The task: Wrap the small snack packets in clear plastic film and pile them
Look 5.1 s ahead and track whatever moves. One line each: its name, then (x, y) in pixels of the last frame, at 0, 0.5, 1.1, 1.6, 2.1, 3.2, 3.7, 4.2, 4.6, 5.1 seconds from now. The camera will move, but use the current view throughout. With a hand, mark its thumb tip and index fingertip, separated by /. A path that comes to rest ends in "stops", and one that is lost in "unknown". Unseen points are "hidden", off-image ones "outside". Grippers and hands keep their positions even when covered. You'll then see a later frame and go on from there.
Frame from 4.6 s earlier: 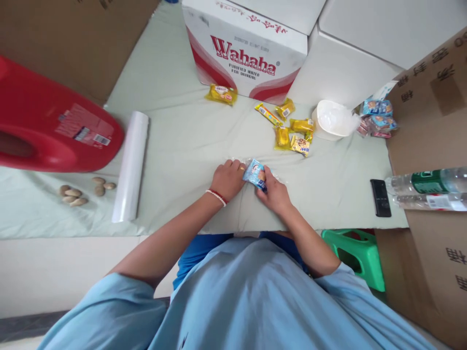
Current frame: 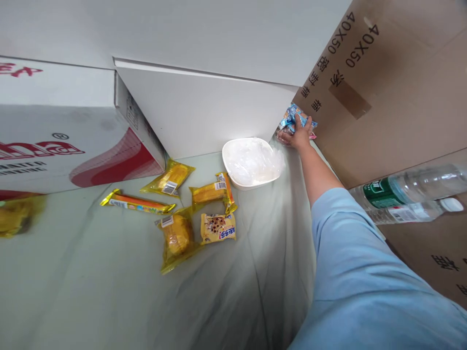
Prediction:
clear plastic film sheet: (264, 160) (264, 160) (279, 149) (141, 327) (154, 319) (126, 327) (174, 338) (195, 302) outside outside
right hand: (279, 135)/(298, 118) (301, 126)/(310, 118) (288, 159)/(289, 160) (152, 325)/(171, 302) (168, 315)/(173, 306) outside/(176, 299) (232, 328)/(227, 321) (260, 267)/(270, 243) (130, 324)/(132, 313) outside

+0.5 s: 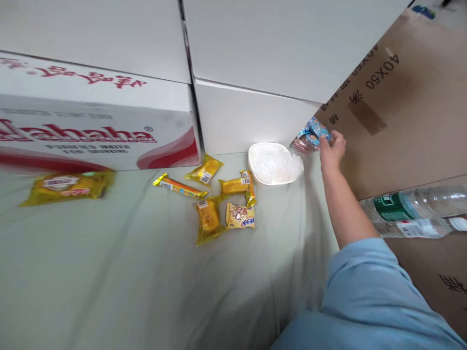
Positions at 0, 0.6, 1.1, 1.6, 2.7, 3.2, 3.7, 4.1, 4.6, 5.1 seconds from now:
clear plastic film sheet: (285, 164) (303, 155) (186, 280) (194, 276) (178, 275) (210, 291) (226, 268) (193, 296) (216, 321) outside
right hand: (318, 137)/(327, 130) (311, 163)/(310, 165) (199, 276)/(208, 266) (207, 274)/(208, 270) (198, 304)/(211, 264) (256, 292)/(251, 287) (277, 251)/(285, 235) (182, 274)/(181, 267) outside outside

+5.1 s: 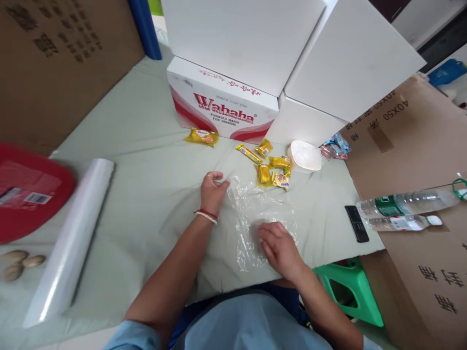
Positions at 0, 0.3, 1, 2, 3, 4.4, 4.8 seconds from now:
clear plastic film sheet: (261, 222) (263, 214) (258, 224) (252, 230) (252, 231) (252, 223) (252, 223)
pale yellow cookie packet: (280, 180) (280, 180) hidden (258, 219) (266, 213) (250, 216) (250, 216)
narrow yellow snack stick packet: (287, 168) (287, 168) (287, 168) (287, 168) (287, 168) (290, 169) (303, 191)
yellow wrapped cake packet: (264, 174) (264, 174) (253, 149) (242, 153) stops
left hand: (228, 179)/(221, 175) (237, 191)/(239, 190) (243, 223)/(238, 202) (234, 231)/(228, 206) (210, 218)/(206, 221) (234, 239)/(227, 204) (234, 244)/(224, 205)
right hand: (261, 242)/(251, 235) (222, 255)/(220, 232) (257, 157)/(254, 143) (255, 226)/(255, 208) (259, 218)/(262, 203) (288, 174)/(294, 169) (306, 199)/(307, 196)

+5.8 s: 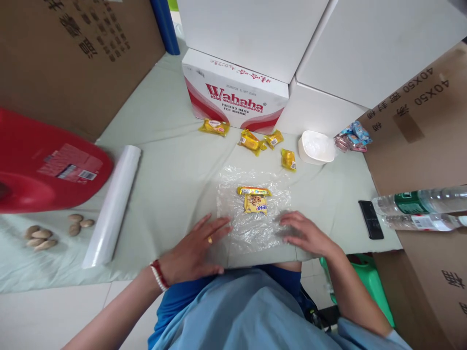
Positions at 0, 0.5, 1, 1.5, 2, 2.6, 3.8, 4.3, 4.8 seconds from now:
clear plastic film sheet: (254, 210) (255, 205) (254, 194) (258, 197) (256, 200) (250, 203) (256, 208) (247, 202) (248, 203)
narrow yellow snack stick packet: (253, 192) (253, 192) (253, 192) (261, 196) (253, 194) (252, 202) hidden (249, 204) (250, 201)
left hand: (222, 268)/(232, 230) (219, 224)/(220, 225) (205, 177)/(204, 172) (258, 200)/(258, 194) (255, 209)/(253, 204) (254, 219)/(250, 224) (257, 201)/(254, 204) (237, 192)/(238, 184) (233, 189)/(238, 191)
right hand: (283, 240)/(277, 226) (290, 219)/(286, 220) (278, 177)/(275, 174) (260, 177)/(259, 178) (260, 194)/(257, 193) (262, 204)/(260, 204) (260, 209)/(253, 203) (262, 213)/(249, 207) (262, 213)/(250, 207)

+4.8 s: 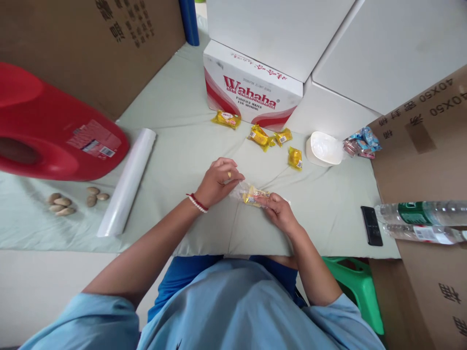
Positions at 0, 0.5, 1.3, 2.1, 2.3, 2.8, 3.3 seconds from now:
clear plastic film sheet: (252, 195) (252, 196) (258, 197) (250, 184) (247, 188) (256, 188) (261, 187)
pale yellow cookie packet: (255, 197) (255, 196) (259, 197) (239, 183) (243, 186) (254, 187) (259, 187)
narrow yellow snack stick packet: (255, 193) (258, 191) hidden (245, 185) (250, 190) (258, 189) (266, 188)
left hand: (241, 179)/(245, 182) (226, 207)/(235, 204) (244, 198)/(249, 201) (239, 177)/(239, 179) (248, 181)/(246, 183) (248, 179)/(255, 182) (259, 193)/(262, 186)
right hand: (265, 206)/(254, 199) (260, 207)/(254, 197) (260, 206)/(257, 189) (282, 200)/(274, 200) (266, 205)/(272, 186) (262, 200)/(258, 190) (268, 190)/(262, 182)

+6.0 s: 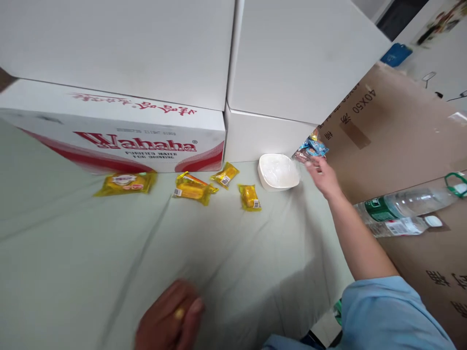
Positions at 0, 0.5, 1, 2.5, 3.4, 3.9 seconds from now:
clear plastic film sheet: (279, 171) (239, 223) (221, 244) (226, 241) (228, 252) (229, 244)
left hand: (208, 289)/(210, 310) (215, 266)/(209, 229) (207, 251)/(211, 250) (206, 256)/(203, 252) (203, 256)/(205, 250) (166, 236)/(178, 237)
right hand: (304, 167)/(305, 165) (253, 221)/(254, 225) (226, 246)/(228, 249) (242, 241)/(246, 217) (244, 243)/(244, 227) (280, 235)/(283, 231)

